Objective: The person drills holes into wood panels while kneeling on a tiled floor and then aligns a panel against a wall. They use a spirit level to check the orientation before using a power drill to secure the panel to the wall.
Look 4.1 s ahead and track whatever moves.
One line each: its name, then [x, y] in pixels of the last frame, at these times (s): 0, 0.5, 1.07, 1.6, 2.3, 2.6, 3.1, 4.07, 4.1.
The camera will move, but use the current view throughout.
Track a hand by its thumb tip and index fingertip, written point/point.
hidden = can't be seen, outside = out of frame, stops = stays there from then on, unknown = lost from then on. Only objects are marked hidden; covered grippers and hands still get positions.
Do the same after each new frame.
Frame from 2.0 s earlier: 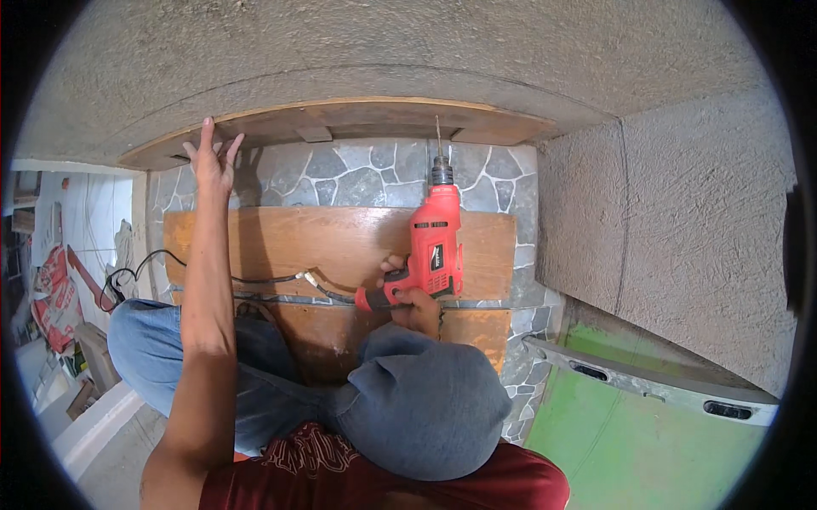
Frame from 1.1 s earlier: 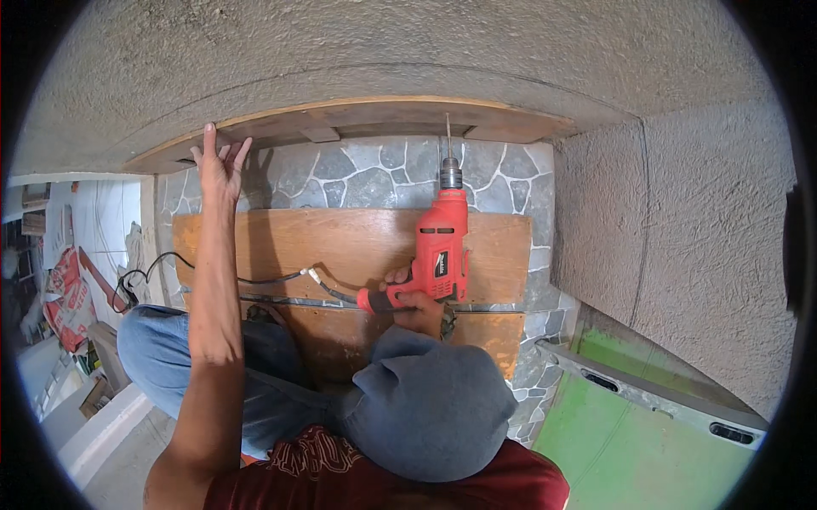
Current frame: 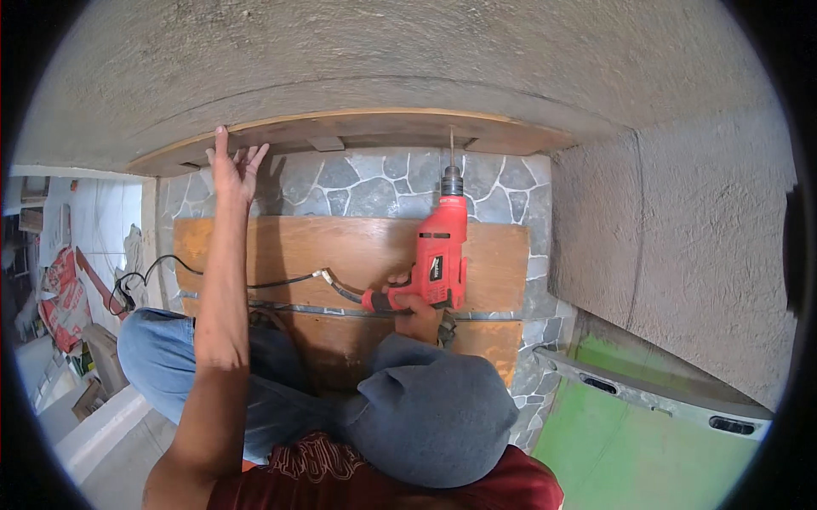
red power drill: [440, 254] [443, 254] [445, 251] [444, 247] [460, 249] [457, 254] [491, 253] [469, 297] [467, 299]
left hand: [225, 129]/[213, 151] [225, 128]/[215, 149] [229, 126]/[234, 136] [282, 119]/[285, 129] [270, 90]/[272, 110] [266, 91]/[276, 125] [303, 111]/[298, 91] [302, 106]/[295, 79] [301, 102]/[297, 83]
right hand: [402, 301]/[413, 271] [395, 297]/[401, 286] [402, 303]/[408, 271] [405, 299]/[417, 263] [415, 304]/[430, 264] [415, 304]/[426, 268] [456, 300]/[458, 274] [441, 325]/[446, 300] [439, 327]/[445, 303]

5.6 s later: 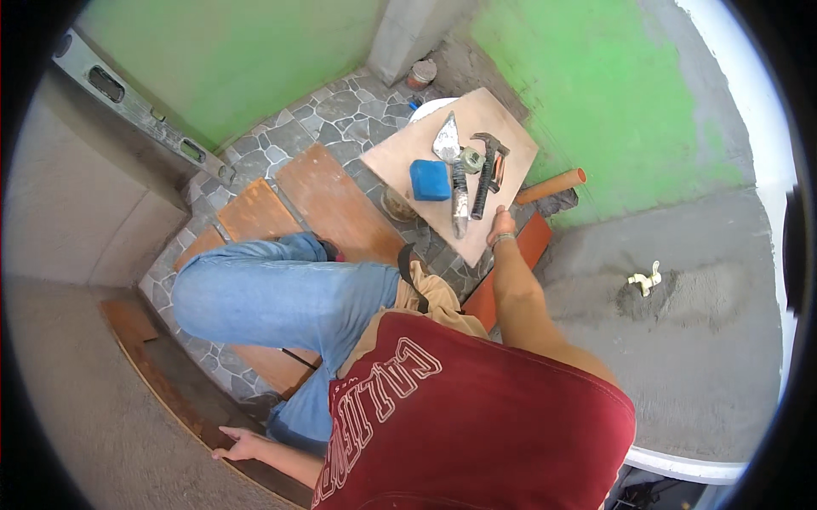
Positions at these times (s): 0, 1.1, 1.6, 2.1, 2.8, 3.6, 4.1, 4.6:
pale plywood sheet: [452, 170] [454, 136] [467, 142] [465, 142] [459, 134] stops
round tape measure: [471, 159] [449, 118] [464, 120] [464, 120] [478, 107] [278, 140] [267, 143] [267, 143]
black-handled claw hammer: [485, 172] [456, 136] [469, 136] [467, 135] [438, 122] [438, 122] [438, 122] [457, 141]
black and orange utility knife: [498, 172] [469, 151] [475, 152] [470, 152] [458, 146] [458, 146] [458, 146] [461, 153]
metal trowel: [453, 168] [420, 99] [442, 96] stops
small blue box: [430, 180] [398, 84] [424, 78] [430, 78] stops
left hand: [211, 450]/[215, 436] [213, 448]/[214, 438] [212, 447]/[216, 436] [220, 430]/[215, 433] [214, 455]/[219, 443] [220, 460]/[227, 447] [222, 467]/[233, 451] [225, 462]/[234, 441]
right hand: [506, 207]/[503, 213] [378, 174]/[378, 157] [397, 131]/[404, 112] [399, 126]/[412, 106] [468, 110]/[483, 102] [275, 150]/[277, 141] [420, 100]/[423, 94] [470, 161]/[467, 142]

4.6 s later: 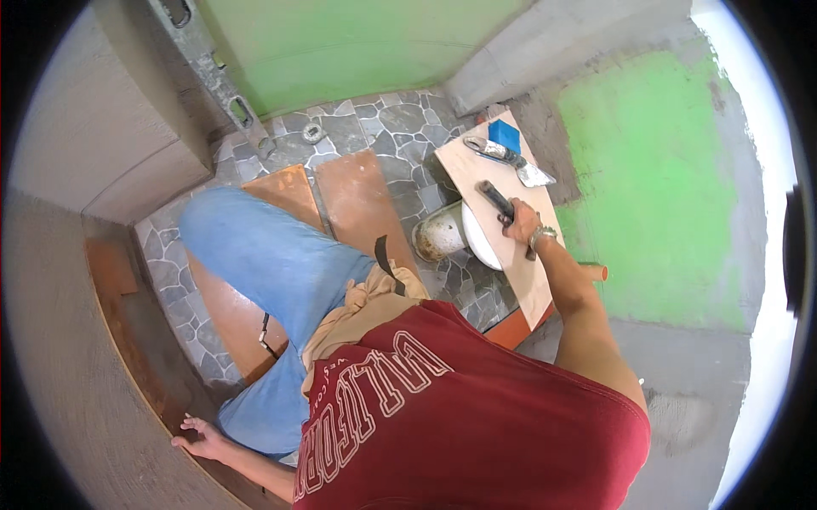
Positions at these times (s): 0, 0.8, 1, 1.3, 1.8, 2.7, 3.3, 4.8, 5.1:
black-handled claw hammer: [508, 210] [360, 119] [367, 116] stops
black and orange utility knife: [508, 224] [391, 113] [393, 111] [389, 111] [386, 116] [380, 125] stops
metal trowel: [508, 159] [508, 159] [508, 159] [508, 159] [508, 159] [512, 166] [485, 111] [379, 101] [379, 101]
small blue box: [504, 136] [504, 136] [504, 136] [504, 136] [504, 136] [504, 136] [504, 136] [457, 100] [405, 88]
left hand: [173, 439]/[184, 417] [176, 448]/[186, 427] [178, 456]/[188, 437] [177, 456]/[187, 437] [172, 451]/[183, 429] [171, 441]/[178, 425] stops
right hand: [506, 227]/[510, 207] [368, 135]/[366, 126] [379, 130]/[376, 123] [375, 127]/[371, 118] [370, 120]/[371, 116] [487, 167]/[482, 155] [431, 116]/[431, 109] [451, 110]/[472, 87] [431, 125]/[457, 97]

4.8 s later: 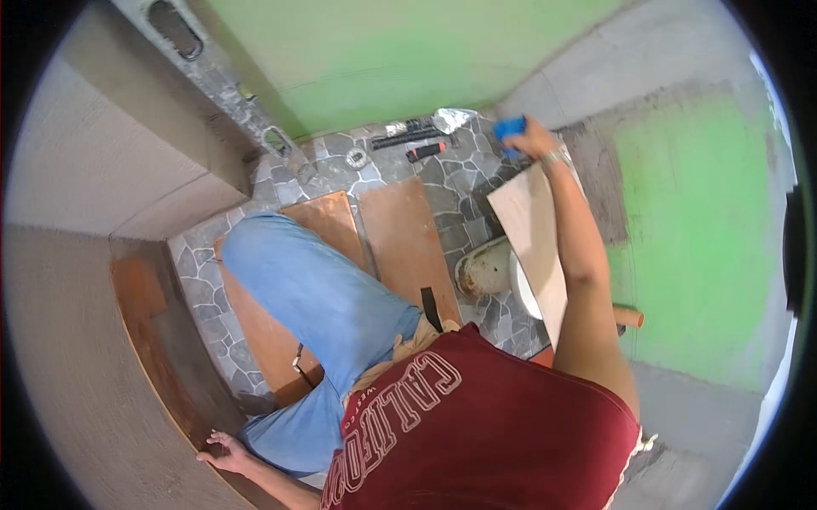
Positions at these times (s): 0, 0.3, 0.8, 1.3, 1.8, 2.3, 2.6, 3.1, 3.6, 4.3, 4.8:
pale plywood sheet: [543, 236] [543, 236] [564, 258] [568, 254] [571, 255] [577, 253] [573, 254] [563, 272] [554, 276] [548, 271] [541, 245]
small blue box: [511, 133] [457, 118] stops
left hand: [197, 456]/[209, 434] [193, 450]/[204, 431] [187, 444]/[192, 432] stops
right hand: [503, 143]/[525, 116] [483, 162]/[511, 128] [488, 208]/[499, 178] [484, 261]/[480, 230] [493, 240]/[496, 214] [519, 216]/[519, 201] [506, 256]/[506, 236] [491, 318]/[487, 295] [490, 347]/[483, 328] [501, 343]/[489, 321] [478, 230]/[482, 207]

